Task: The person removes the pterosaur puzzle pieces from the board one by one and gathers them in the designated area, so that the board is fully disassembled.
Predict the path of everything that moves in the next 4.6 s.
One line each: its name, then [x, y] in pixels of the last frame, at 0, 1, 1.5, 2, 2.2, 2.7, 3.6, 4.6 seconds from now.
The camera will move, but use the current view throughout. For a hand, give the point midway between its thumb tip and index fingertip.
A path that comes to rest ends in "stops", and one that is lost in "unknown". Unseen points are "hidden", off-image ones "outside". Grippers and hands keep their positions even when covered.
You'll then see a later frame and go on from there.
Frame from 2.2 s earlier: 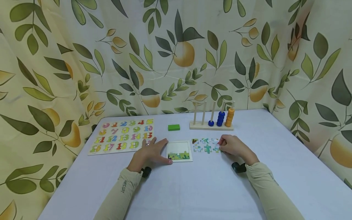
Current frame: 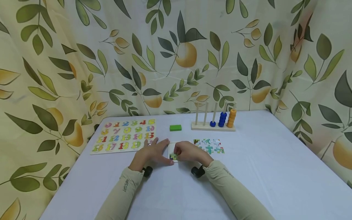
green puzzle corner piece with dark brown patch: [173, 156] [173, 155] [184, 150] [200, 153] [202, 156] [200, 158] hidden hidden
right hand: [183, 156] [182, 153] [193, 148] [208, 151] [209, 154] [209, 156] [188, 153] [187, 155]

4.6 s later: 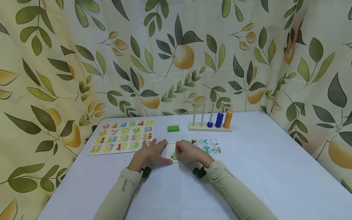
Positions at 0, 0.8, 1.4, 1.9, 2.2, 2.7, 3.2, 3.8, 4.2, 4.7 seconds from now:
light green puzzle edge piece: [175, 156] [181, 154] [196, 152] [206, 153] [208, 157] stops
right hand: [184, 155] [189, 151] [204, 149] [213, 150] [215, 154] [215, 156] [214, 156] [196, 148] [189, 155] [190, 153]

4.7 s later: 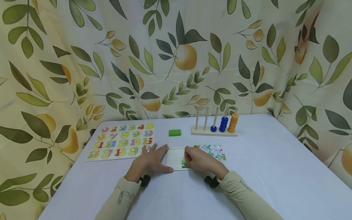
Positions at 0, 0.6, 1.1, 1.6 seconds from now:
green puzzle corner piece with teal leaves: [185, 163] [200, 161] [223, 160] [225, 166]
right hand: [192, 160] [205, 154] [230, 156] [232, 161]

